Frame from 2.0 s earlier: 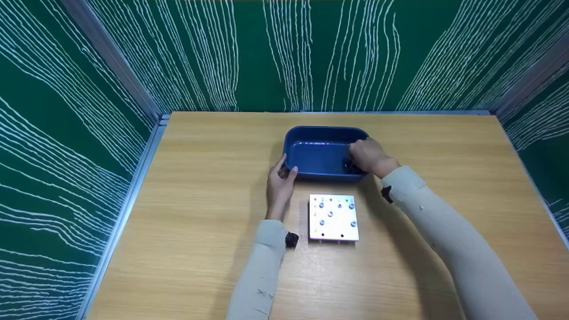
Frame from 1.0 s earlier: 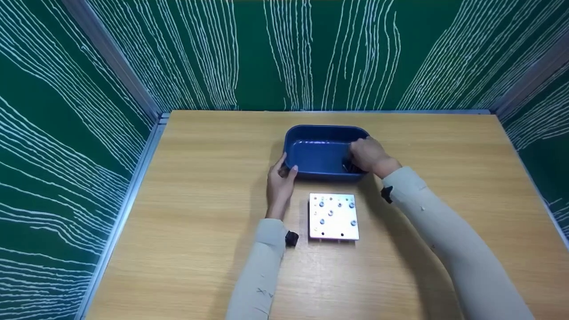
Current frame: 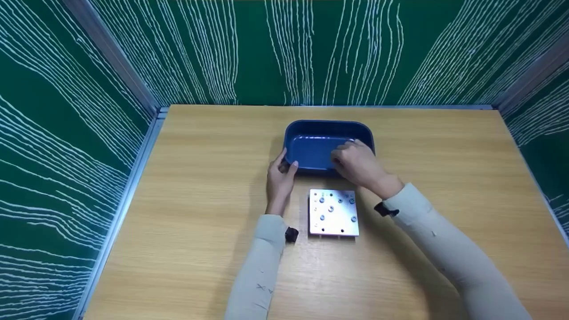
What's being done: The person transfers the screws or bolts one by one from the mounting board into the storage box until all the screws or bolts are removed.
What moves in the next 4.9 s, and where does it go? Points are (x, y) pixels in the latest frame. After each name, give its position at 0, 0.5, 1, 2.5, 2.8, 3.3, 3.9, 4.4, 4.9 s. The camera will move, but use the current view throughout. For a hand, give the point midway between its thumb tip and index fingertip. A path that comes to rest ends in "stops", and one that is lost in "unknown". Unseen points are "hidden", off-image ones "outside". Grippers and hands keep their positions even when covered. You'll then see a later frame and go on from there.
right hand: (343, 159) (337, 171) (334, 181) (327, 195) (327, 198) (325, 204) stops

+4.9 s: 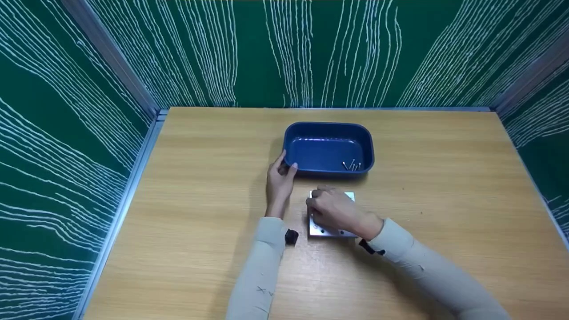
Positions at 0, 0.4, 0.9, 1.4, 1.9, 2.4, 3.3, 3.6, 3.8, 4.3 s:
small silver screw: hidden hidden hidden (314, 208) (313, 207) (320, 195) (343, 157) (349, 154) stops
right hand: (323, 208) (322, 208) (322, 207) (323, 204) (324, 205) (331, 193) (358, 155) (363, 151) stops

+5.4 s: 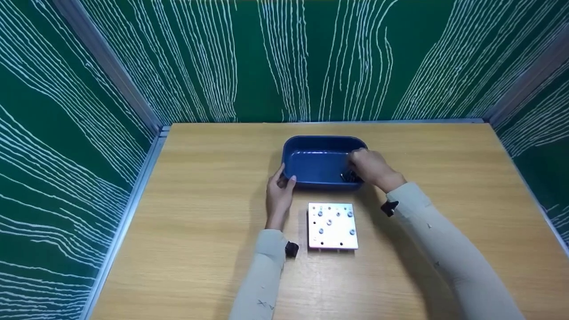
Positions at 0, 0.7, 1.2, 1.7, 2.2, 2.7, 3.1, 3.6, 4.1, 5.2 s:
right hand: (359, 163) (360, 163) (360, 165) (360, 165) (358, 165) (358, 160) (354, 162) (352, 170) (345, 186) (339, 202)

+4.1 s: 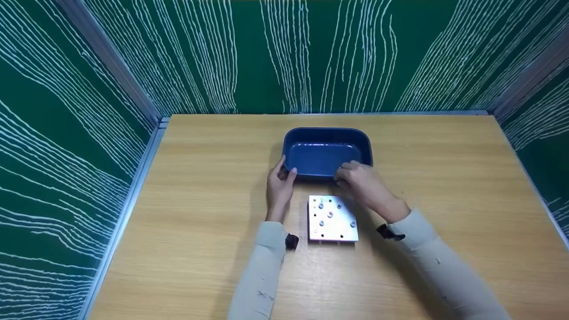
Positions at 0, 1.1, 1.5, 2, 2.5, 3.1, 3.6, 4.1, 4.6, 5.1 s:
right hand: (347, 178) (340, 195) (338, 198) (334, 205) (328, 216) (326, 224) (325, 230) stops

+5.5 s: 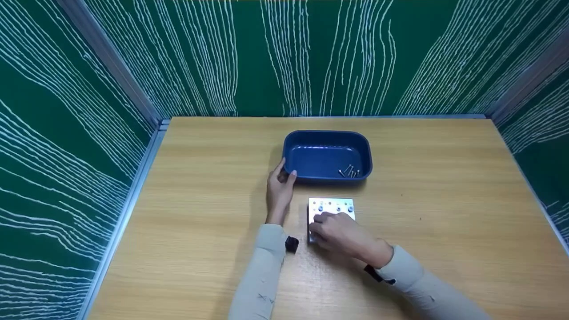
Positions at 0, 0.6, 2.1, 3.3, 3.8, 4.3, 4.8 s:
small silver screw: hidden (315, 231) (333, 201) (341, 185) (351, 175) (355, 168) (354, 166)
right hand: (326, 232) (328, 229) (347, 198) (354, 182) (362, 171) (366, 164) (365, 160)

